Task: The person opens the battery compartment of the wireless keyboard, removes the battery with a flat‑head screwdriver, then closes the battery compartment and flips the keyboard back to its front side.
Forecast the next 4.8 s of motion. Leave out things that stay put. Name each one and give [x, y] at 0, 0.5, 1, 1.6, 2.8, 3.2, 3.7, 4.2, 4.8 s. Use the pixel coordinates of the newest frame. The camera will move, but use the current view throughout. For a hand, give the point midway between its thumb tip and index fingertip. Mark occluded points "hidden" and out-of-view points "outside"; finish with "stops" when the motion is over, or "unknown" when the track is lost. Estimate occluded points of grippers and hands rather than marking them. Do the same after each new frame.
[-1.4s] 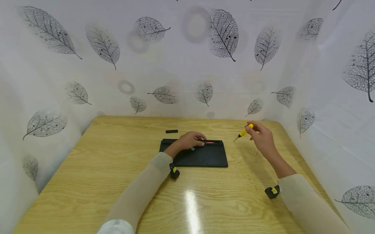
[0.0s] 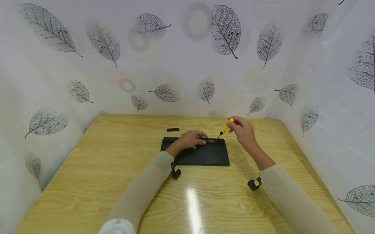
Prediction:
yellow-handled flat-head screwdriver: [225, 129] [224, 129] [222, 129] [222, 129] [229, 132] [231, 135] stops
right hand: [227, 120] [224, 121] [221, 122] [220, 120] [235, 124] [240, 127] [242, 133] stops

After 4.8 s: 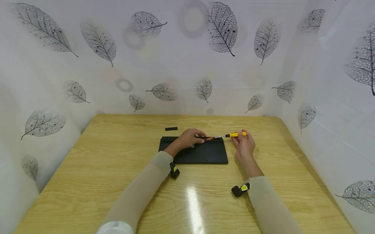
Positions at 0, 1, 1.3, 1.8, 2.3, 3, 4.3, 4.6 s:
yellow-handled flat-head screwdriver: [231, 135] [231, 132] [231, 134] [231, 138] [232, 145] [242, 143] [268, 149] [268, 148]
right hand: [241, 131] [239, 124] [238, 127] [238, 136] [238, 145] [246, 147] [270, 152] [271, 152]

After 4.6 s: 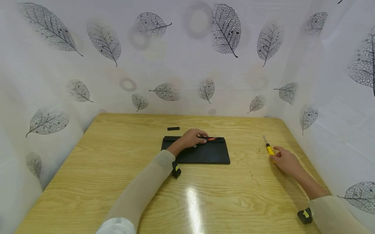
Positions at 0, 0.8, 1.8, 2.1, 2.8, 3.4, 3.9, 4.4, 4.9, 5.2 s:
small red and black battery: [212, 139] [212, 139] [212, 139] [212, 139] [213, 139] [213, 138] [213, 137] [208, 132] [201, 129] [198, 128]
left hand: [208, 139] [208, 139] [208, 139] [209, 138] [215, 140] [216, 140] [216, 139] [211, 134] [203, 131] [200, 131]
right hand: [272, 152] [248, 136] [221, 139] stops

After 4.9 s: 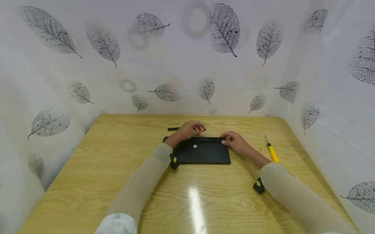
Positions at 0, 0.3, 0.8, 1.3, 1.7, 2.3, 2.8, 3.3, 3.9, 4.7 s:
black battery compartment cover: [174, 129] [174, 129] [174, 129] [174, 129] [174, 129] [174, 129] [176, 128] [176, 129] [185, 130] [208, 134]
left hand: [204, 131] [200, 131] [199, 133] [199, 132] [195, 129] [178, 126] [174, 128] [175, 128] [184, 130] [207, 134]

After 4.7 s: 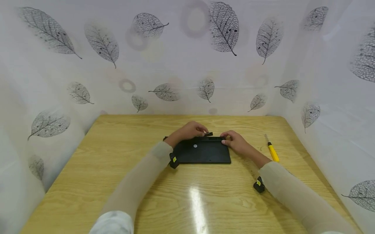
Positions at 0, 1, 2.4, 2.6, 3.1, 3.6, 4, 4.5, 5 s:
black battery compartment cover: [207, 134] [215, 138] stops
left hand: [207, 133] [216, 136] stops

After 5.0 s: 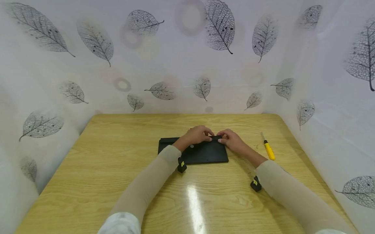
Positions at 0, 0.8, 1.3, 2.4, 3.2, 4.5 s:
black wireless keyboard: [193, 150] [193, 150] [193, 150] [205, 136] [213, 128] [201, 129]
left hand: [213, 138] [221, 138] [222, 138] [221, 105] [214, 93] [201, 104]
right hand: [217, 137] [224, 151] [225, 153] [234, 125] [227, 111] [205, 110]

